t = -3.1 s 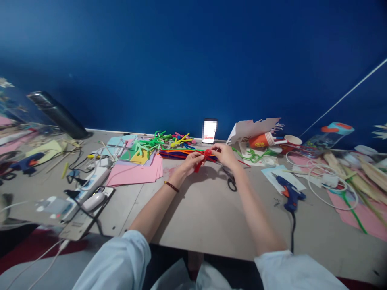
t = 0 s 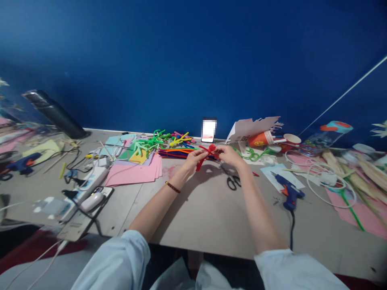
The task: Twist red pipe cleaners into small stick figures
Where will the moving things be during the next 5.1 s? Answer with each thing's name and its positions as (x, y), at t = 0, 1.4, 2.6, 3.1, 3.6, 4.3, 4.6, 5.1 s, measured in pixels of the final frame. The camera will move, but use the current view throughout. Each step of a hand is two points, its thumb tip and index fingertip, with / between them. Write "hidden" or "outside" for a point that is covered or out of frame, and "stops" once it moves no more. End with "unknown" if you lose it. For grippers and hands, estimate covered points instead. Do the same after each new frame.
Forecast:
red pipe cleaner figure: (209, 154) (211, 145) (208, 159) (207, 160) stops
left hand: (208, 153)/(207, 154) (209, 145)/(204, 142) (206, 157)/(203, 161) (201, 155)/(201, 157) (201, 165)/(200, 167) stops
right hand: (216, 155)/(211, 155) (211, 147)/(211, 140) (209, 159)/(210, 157) (208, 159)/(209, 158) (205, 163)/(205, 161) (206, 163)/(204, 164) (206, 163)/(204, 164) (208, 162)/(208, 163)

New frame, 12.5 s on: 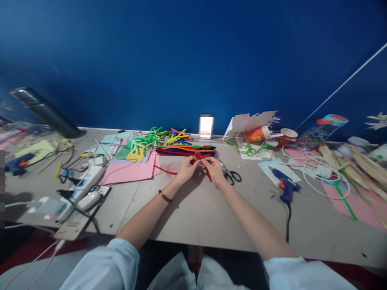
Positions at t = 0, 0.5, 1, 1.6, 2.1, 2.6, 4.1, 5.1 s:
red pipe cleaner figure: (200, 160) (205, 156) (205, 157) (197, 165) (195, 174) (206, 162) (206, 157) (192, 168)
left hand: (201, 161)/(198, 164) (204, 161)/(200, 162) (202, 163)/(204, 165) (195, 158)/(196, 159) (199, 163)/(196, 165) (199, 161)/(201, 163) (203, 166)/(204, 167) (191, 158)/(192, 158)
right hand: (202, 159)/(203, 161) (209, 158)/(208, 159) (210, 158)/(206, 160) (198, 168)/(197, 168) (198, 176)/(199, 177) (208, 162)/(208, 163) (209, 157)/(209, 158) (197, 170)/(198, 167)

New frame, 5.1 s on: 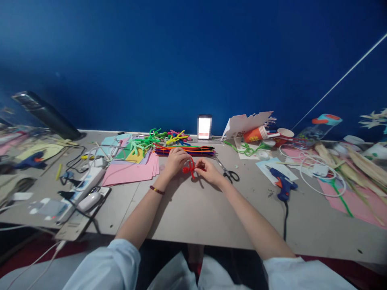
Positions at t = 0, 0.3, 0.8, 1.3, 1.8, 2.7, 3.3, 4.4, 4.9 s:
red pipe cleaner figure: (190, 168) (192, 164) (205, 155) (202, 158) (192, 170) (203, 156) (202, 158) (189, 168) (204, 154)
left hand: (190, 158)/(191, 159) (190, 160)/(192, 161) (198, 166)/(198, 169) (199, 166)/(202, 166) (194, 159)/(195, 161) (200, 166)/(201, 167) (199, 167)/(197, 169) (189, 157)/(186, 159) (199, 165)/(201, 166)
right hand: (196, 170)/(197, 167) (197, 166)/(201, 164) (207, 157)/(211, 156) (202, 160)/(204, 157) (196, 173)/(197, 170) (205, 157)/(207, 155) (206, 161)/(202, 156) (196, 167)/(190, 155) (208, 155)/(211, 150)

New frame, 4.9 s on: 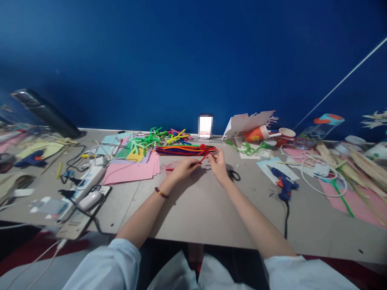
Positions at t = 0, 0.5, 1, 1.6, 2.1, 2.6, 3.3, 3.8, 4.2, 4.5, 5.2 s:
red pipe cleaner figure: (205, 153) (204, 158) (203, 157) (202, 155) (202, 159) (192, 167) (202, 154) (203, 156) (195, 164) (190, 169) (201, 155)
left hand: (200, 165)/(202, 165) (202, 166)/(204, 165) (197, 162)/(200, 160) (200, 165)/(200, 165) (200, 166)/(201, 166) (194, 156)/(192, 156) (197, 164)/(197, 165) (200, 166)/(201, 164) (193, 158)/(195, 157) (191, 155)/(191, 155) (199, 165)/(199, 167)
right hand: (209, 155)/(212, 149) (207, 159)/(204, 155) (206, 161)/(202, 153) (205, 158)/(204, 157) (205, 159)/(202, 160) (201, 164)/(197, 166) (208, 156)/(206, 157) (208, 158)/(205, 157) (204, 162)/(199, 164) (199, 165)/(196, 168) (208, 157)/(206, 158)

